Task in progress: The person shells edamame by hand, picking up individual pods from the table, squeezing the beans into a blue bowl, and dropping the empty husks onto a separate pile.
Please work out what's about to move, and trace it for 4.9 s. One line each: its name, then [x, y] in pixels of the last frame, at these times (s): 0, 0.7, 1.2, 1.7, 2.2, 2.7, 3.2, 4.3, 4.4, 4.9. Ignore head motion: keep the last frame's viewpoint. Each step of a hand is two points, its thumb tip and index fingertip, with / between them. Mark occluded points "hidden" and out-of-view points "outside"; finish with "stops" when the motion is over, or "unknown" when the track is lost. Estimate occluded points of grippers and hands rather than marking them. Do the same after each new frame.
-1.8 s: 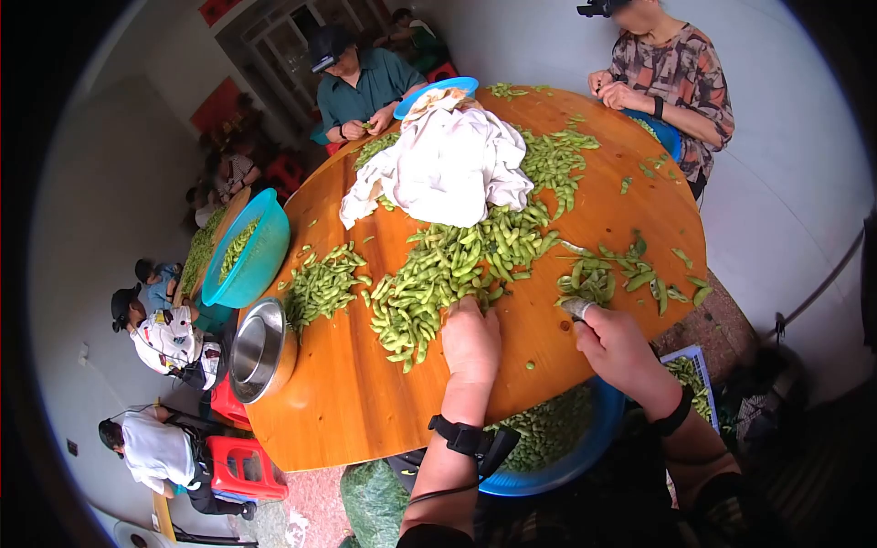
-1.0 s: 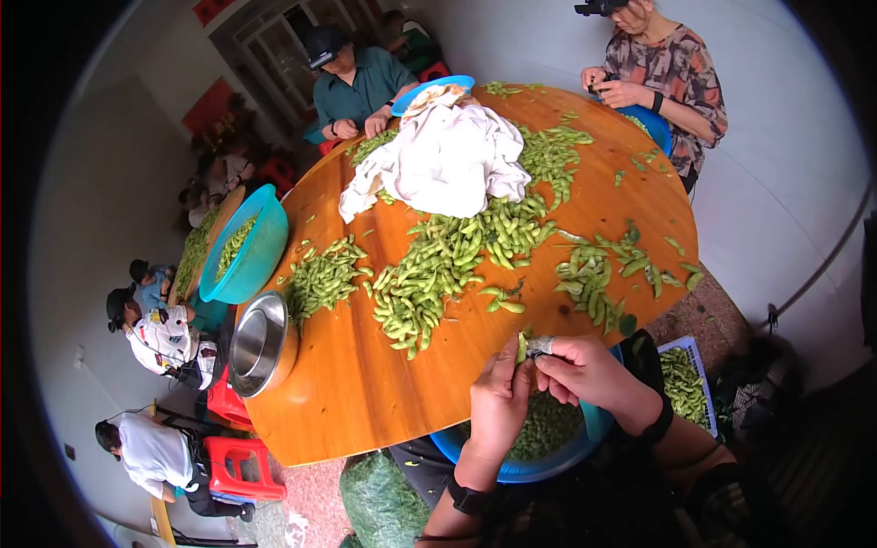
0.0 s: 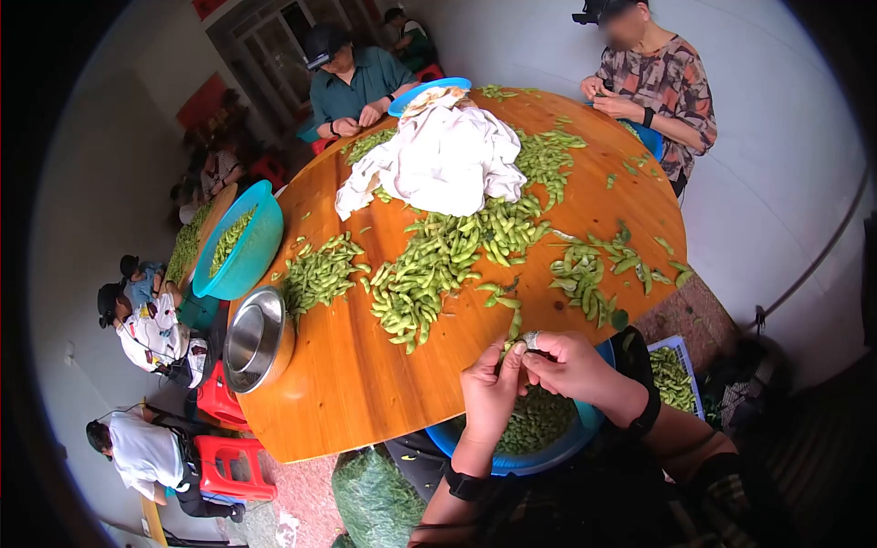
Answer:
green edamame pod: [514, 333] [526, 341] [526, 341] [526, 346] [535, 362] [525, 354] [519, 360] [527, 365] stops
left hand: [520, 346]/[523, 335] [512, 355]/[526, 344] [516, 362]/[527, 352] [513, 361]/[523, 369] [510, 362]/[510, 345] [517, 369]/[513, 351] [518, 372]/[513, 348] [501, 358]/[509, 339] [499, 352]/[507, 335] [508, 343]/[510, 328]
right hand: [526, 360]/[522, 365] [531, 348]/[525, 353] [529, 348]/[524, 355] [531, 353]/[523, 357] [538, 369]/[523, 350] [542, 357]/[536, 349] [538, 370]/[539, 384] [530, 352]/[518, 356] [533, 346]/[519, 350] [517, 360]/[530, 354]

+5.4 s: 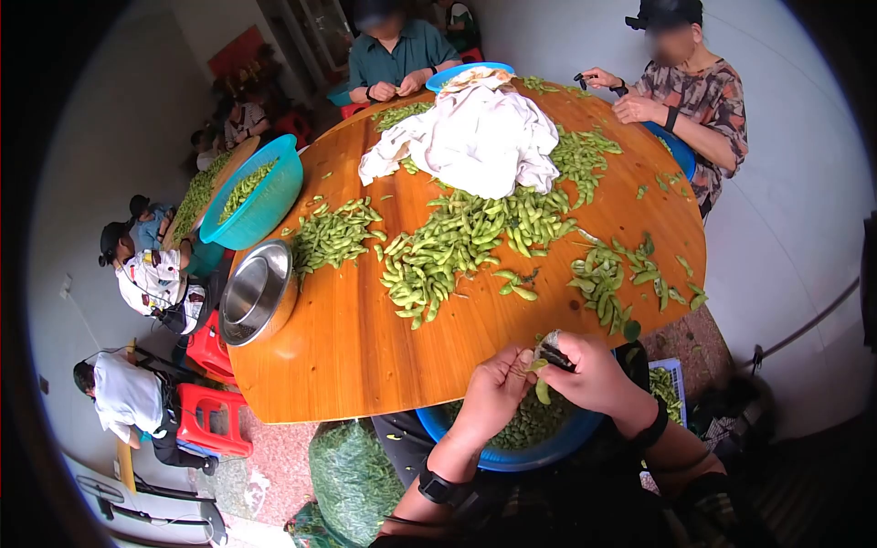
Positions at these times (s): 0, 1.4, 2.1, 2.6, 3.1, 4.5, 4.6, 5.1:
small knife with teal handle: [563, 363] [577, 348] [600, 316] [601, 306] [566, 342] [577, 357] stops
green edamame pod: [526, 293] [544, 330] [575, 301] hidden hidden hidden hidden hidden
green edamame pod: [507, 288] [507, 288] [507, 288] [500, 283] [526, 319] [534, 349] [538, 346] [550, 338]
left hand: [529, 357]/[536, 368] [544, 346]/[544, 322] [536, 360]/[540, 344] [507, 294]/[503, 283] [526, 324]/[527, 315] [527, 347]/[535, 333] [527, 344]/[533, 331] [541, 339]/[545, 337]
right hand: [537, 371]/[550, 364] [559, 340]/[560, 353] [586, 312]/[583, 306] [597, 305]/[597, 300] [548, 341]/[552, 341] [553, 354]/[546, 353] [552, 354]/[550, 351] [549, 352]/[558, 355]

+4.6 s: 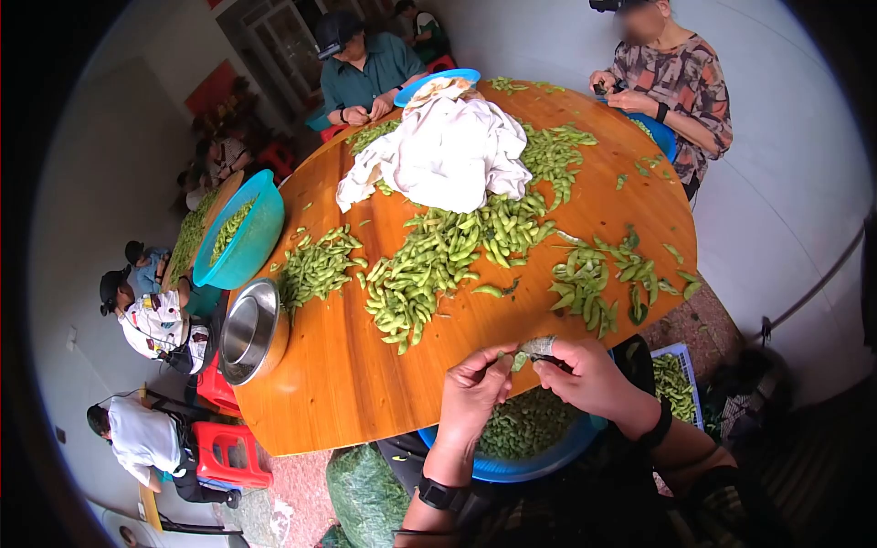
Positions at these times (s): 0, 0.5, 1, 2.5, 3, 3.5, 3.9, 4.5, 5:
small knife with teal handle: [560, 367] [559, 363] [572, 347] [546, 366] [547, 377] [538, 371] [540, 356] [512, 361] [511, 361]
green edamame pod: [521, 360] [532, 352] [540, 350] hidden hidden hidden hidden hidden hidden
curved green edamame pod: [488, 290] [488, 290] [488, 290] [510, 357] [504, 359] [498, 359] [487, 364] [477, 355] [485, 344]
left hand: [508, 360]/[514, 346] [521, 356]/[525, 352] [523, 380]/[529, 377] [514, 368]/[511, 345] [503, 367]/[509, 349] [494, 361]/[500, 343] [477, 365]/[490, 345] [466, 356]/[478, 345] [477, 359]/[473, 345]
right hand: [533, 370]/[532, 366] [530, 368]/[540, 369] [547, 362]/[567, 363] [525, 365]/[524, 377] [520, 366]/[516, 376] [512, 366]/[505, 359] [513, 353]/[506, 348] [492, 362]/[504, 362] [495, 362]/[512, 359]

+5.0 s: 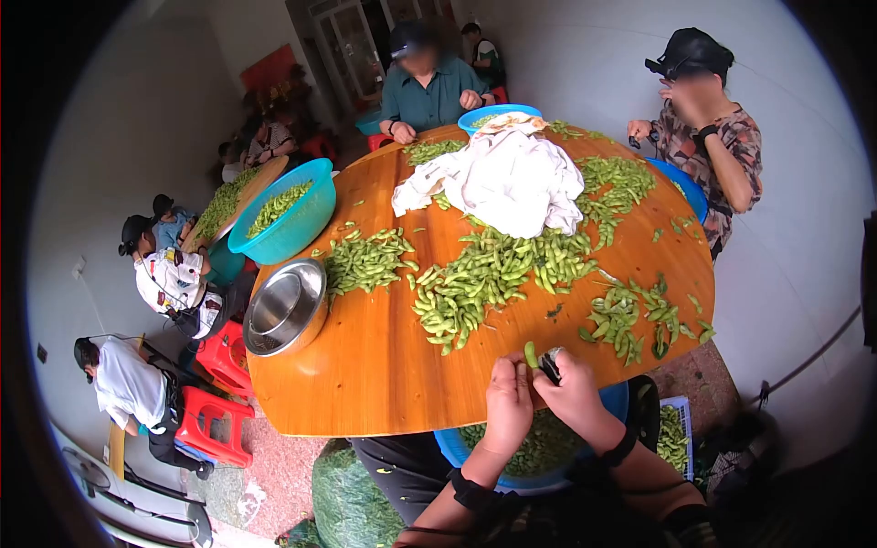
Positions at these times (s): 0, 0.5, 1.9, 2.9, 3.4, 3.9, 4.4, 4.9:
small knife with teal handle: [552, 373] [551, 373] [573, 351] [646, 329] [595, 356] [579, 373] [580, 380] [570, 372]
curved green edamame pod: [530, 355] [528, 361] [558, 347] hidden hidden hidden hidden hidden
green edamame pod: hidden hidden hidden hidden [549, 326] [544, 349] [544, 352] [536, 355]
left hand: [522, 367]/[520, 354] [528, 369]/[527, 367] [530, 398]/[534, 401] [593, 286]/[585, 276] [545, 332]/[550, 325] [544, 358]/[546, 331] [534, 355]/[543, 339] [530, 356]/[539, 350]
right hand: [538, 372]/[553, 371] [531, 378]/[540, 375] [560, 348]/[573, 352] [637, 316]/[630, 313] [574, 343]/[572, 353] [557, 361]/[556, 373] [559, 359]/[554, 366] [550, 364]/[538, 355]

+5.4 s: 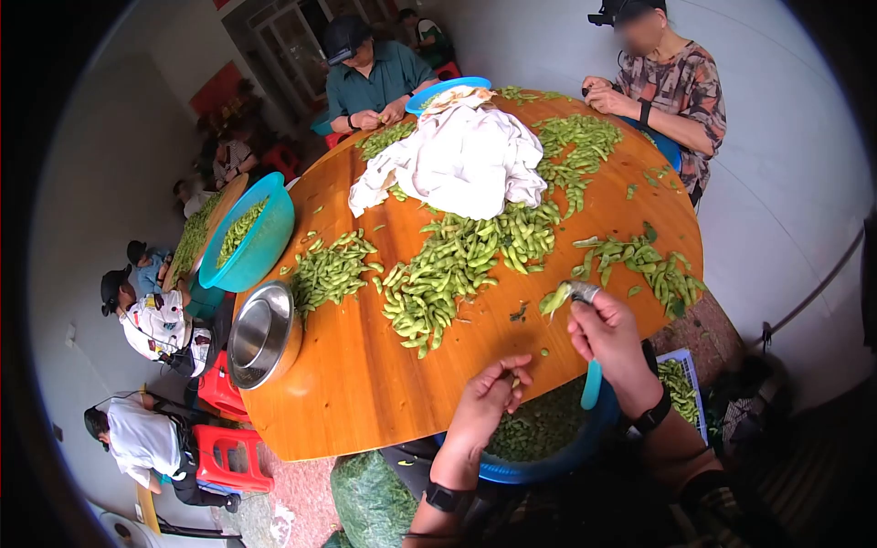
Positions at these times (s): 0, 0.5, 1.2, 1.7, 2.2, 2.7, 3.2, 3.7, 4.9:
small knife with teal handle: [593, 345] [625, 323] [620, 319] [583, 354] [571, 370] [571, 367] [562, 368] [619, 293] [568, 350]
small green edamame pod: [548, 301] [548, 301] [549, 289] [542, 339] [535, 353] [533, 356] [523, 353] hidden hidden
left hand: [512, 380]/[525, 362] [523, 321]/[511, 304] [549, 296]/[547, 289] [540, 348]/[541, 327] [530, 364]/[534, 340] [526, 358]/[530, 342] [524, 353]/[523, 341] [508, 409]/[515, 402] [532, 343]/[529, 321]
right hand: [577, 304]/[565, 297] [613, 295]/[608, 297] [604, 306]/[598, 308] [563, 349]/[561, 360] [549, 368]/[553, 380] [546, 365]/[542, 373] [543, 364]/[532, 349] [616, 294]/[615, 283] [546, 341]/[544, 353]

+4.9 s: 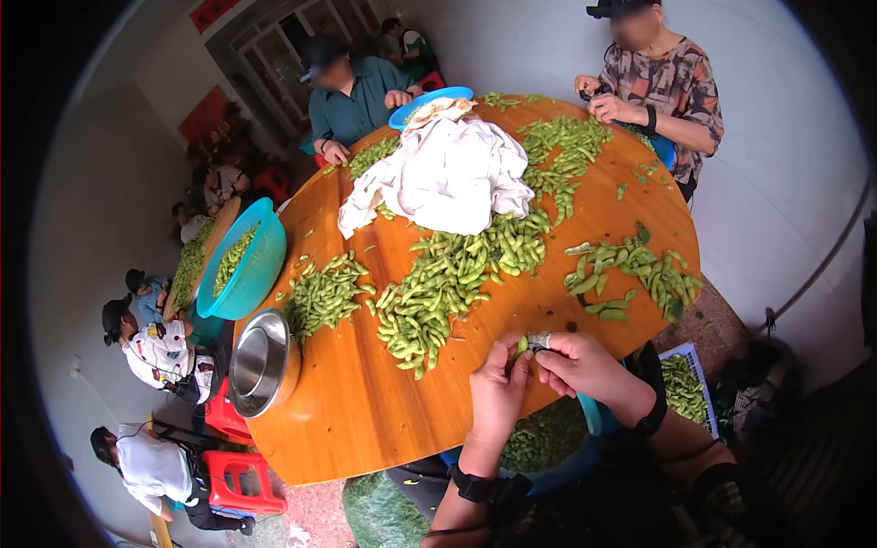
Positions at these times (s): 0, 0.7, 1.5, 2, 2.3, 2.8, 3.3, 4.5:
small knife with teal handle: [563, 364] [562, 365] [544, 358] [527, 364] [520, 366] [522, 362] [553, 340] [574, 331]
green edamame pod: [522, 345] [523, 346] [511, 344] [497, 353] [494, 346] [503, 351] [519, 329] hidden
left hand: [527, 358]/[522, 337] [519, 353]/[524, 340] [494, 343]/[502, 337] [474, 340]/[497, 341] [494, 342]/[503, 334] [498, 345]/[506, 337] [489, 359]/[498, 340] [469, 309]/[465, 304]
right hand: [540, 356]/[540, 369] [534, 350]/[527, 355] [529, 358]/[533, 356] [513, 367]/[516, 366] [511, 367]/[519, 369] [513, 356]/[508, 355] [533, 337]/[530, 330] [573, 328]/[567, 318]

